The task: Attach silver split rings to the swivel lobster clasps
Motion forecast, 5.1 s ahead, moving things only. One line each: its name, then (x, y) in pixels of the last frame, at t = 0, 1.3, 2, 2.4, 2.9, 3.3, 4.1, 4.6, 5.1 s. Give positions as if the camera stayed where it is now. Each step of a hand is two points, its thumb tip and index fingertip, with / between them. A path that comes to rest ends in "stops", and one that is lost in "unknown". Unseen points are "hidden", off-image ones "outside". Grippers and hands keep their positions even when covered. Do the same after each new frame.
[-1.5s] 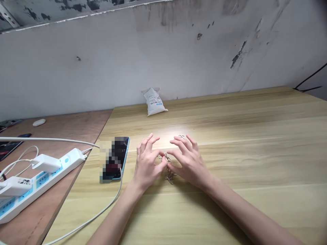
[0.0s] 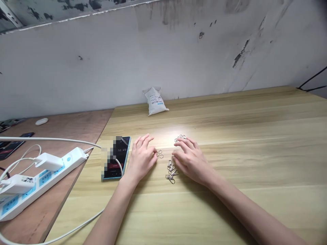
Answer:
silver swivel lobster clasp: hidden (177, 148) (173, 156) (174, 157) (171, 158) stops
silver split ring: (161, 156) (162, 152) (170, 155) (172, 156) (169, 156) (170, 154) (169, 154) (167, 153) (169, 156)
left hand: (155, 151)/(155, 153) (161, 153)/(163, 152) (167, 155)/(172, 155) (168, 156)/(172, 158) (168, 157)/(168, 158) (169, 157)/(171, 157) (166, 156)/(168, 158) (163, 154)/(165, 156) (167, 157)/(169, 158)
right hand: (174, 156)/(174, 158) (177, 148)/(176, 150) (174, 150)/(174, 159) (173, 151)/(173, 162) (172, 158)/(168, 158) (174, 155)/(174, 161) (172, 156)/(173, 164) (177, 153)/(172, 156) (172, 162)/(168, 155)

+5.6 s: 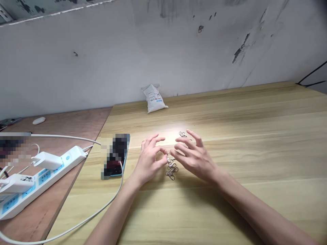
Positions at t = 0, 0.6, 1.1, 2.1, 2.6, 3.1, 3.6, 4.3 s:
silver swivel lobster clasp: hidden hidden hidden (181, 138) (173, 150) (171, 152) (171, 153) (170, 150)
silver split ring: hidden hidden hidden (157, 149) (171, 149) (170, 149) (170, 150) (169, 148)
left hand: (165, 155)/(167, 157) (170, 155)/(172, 150) (168, 154)/(169, 155) (153, 147)/(157, 146) (169, 150)/(171, 150) (169, 150)/(171, 152) (168, 150)/(170, 153) (168, 149)/(169, 150)
right hand: (177, 152)/(170, 156) (174, 151)/(169, 152) (175, 153)/(167, 153) (182, 137)/(182, 139) (175, 148)/(175, 150) (173, 152)/(172, 152) (174, 152)/(175, 156) (172, 149)/(169, 151)

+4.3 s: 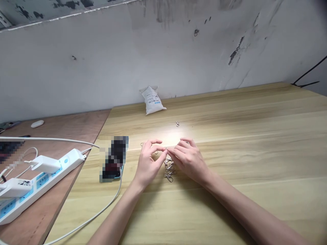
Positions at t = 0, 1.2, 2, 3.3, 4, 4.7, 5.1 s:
silver swivel lobster clasp: (168, 152) (170, 150) (167, 162) hidden hidden hidden hidden
silver swivel lobster clasp: hidden hidden hidden (167, 153) (166, 153) (160, 152) (166, 156)
silver split ring: (167, 150) (166, 150) (164, 161) hidden hidden hidden hidden
left hand: (166, 151)/(167, 152) (162, 151)/(165, 152) (153, 150)/(153, 151) (165, 154)/(165, 153) (163, 154)/(165, 155) (157, 149)/(160, 150) (163, 154)/(165, 155)
right hand: (170, 151)/(167, 153) (173, 151)/(171, 152) (168, 164)/(167, 167) (166, 154)/(166, 158) (166, 154)/(166, 158) (168, 158)/(165, 153) (168, 157)/(167, 157)

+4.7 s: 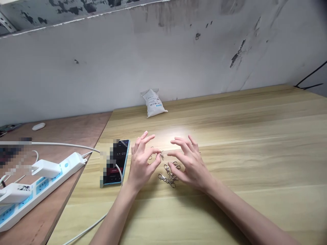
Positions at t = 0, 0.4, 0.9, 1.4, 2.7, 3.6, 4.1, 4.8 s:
silver swivel lobster clasp: (162, 156) (169, 159) (168, 155) (165, 162) (173, 165) hidden hidden hidden
silver swivel lobster clasp: hidden hidden hidden hidden (186, 151) (173, 160) stops
silver split ring: hidden hidden hidden hidden (158, 155) (171, 158) stops
left hand: (159, 153)/(162, 154) (165, 158)/(168, 159) (162, 157)/(165, 158) (163, 159)/(164, 160) (157, 153)/(159, 154) (170, 160)/(173, 160) (168, 158)/(170, 156) (169, 159)/(172, 159)
right hand: (171, 162)/(168, 156) (171, 161)/(170, 161) (175, 154)/(173, 155) (170, 163)/(167, 165) (190, 150)/(189, 152) (176, 158)/(176, 162) stops

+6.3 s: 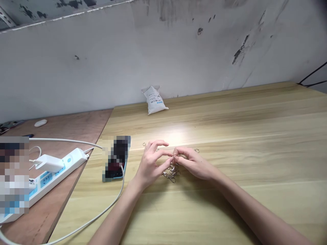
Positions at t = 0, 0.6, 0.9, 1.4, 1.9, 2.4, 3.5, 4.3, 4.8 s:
silver swivel lobster clasp: (174, 159) (175, 159) (175, 159) (175, 159) (170, 156) (169, 154) (172, 153) (167, 159) (171, 158)
silver split ring: (172, 157) hidden hidden hidden (169, 154) (166, 153) (168, 151) hidden hidden
left hand: (171, 157)/(173, 158) (171, 160)/(175, 161) (171, 161)/(175, 161) (171, 161)/(175, 161) (167, 155)/(169, 156) (163, 154)/(165, 154) (164, 153)/(167, 153) (163, 153)/(166, 154) (161, 155)/(162, 156)
right hand: (173, 158)/(179, 164) (174, 155)/(178, 162) (174, 156)/(178, 162) (174, 156)/(179, 162) (173, 155)/(176, 159) (172, 156)/(171, 158) (175, 153)/(177, 155) (169, 165)/(167, 170) (175, 157)/(174, 159)

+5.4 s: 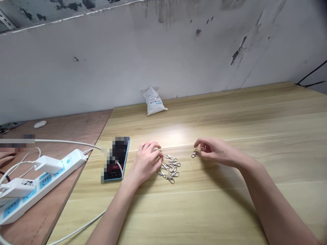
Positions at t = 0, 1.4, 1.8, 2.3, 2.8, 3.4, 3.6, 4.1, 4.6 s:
silver swivel lobster clasp: (195, 153) (171, 149) (172, 149) (167, 148) (168, 155) (169, 157) (167, 156) (168, 156) (168, 159)
silver split ring: (162, 155) (169, 153) (169, 153) (167, 153) (167, 154) (167, 156) (165, 154) (162, 150) (167, 156)
left hand: (160, 156)/(162, 158) (168, 155)/(170, 156) (167, 154)/(169, 155) (164, 154)/(167, 154) (164, 155)/(167, 156) (166, 155)/(169, 158) (163, 154)/(165, 156) (160, 151)/(161, 153) (164, 153)/(168, 155)
right hand: (199, 152)/(196, 151) (168, 149)/(171, 157) (169, 149)/(171, 158) (167, 150)/(167, 153) (173, 149)/(167, 142) (171, 160)/(169, 159) (172, 156)/(170, 157) (168, 158)/(170, 158) (169, 157)/(166, 156)

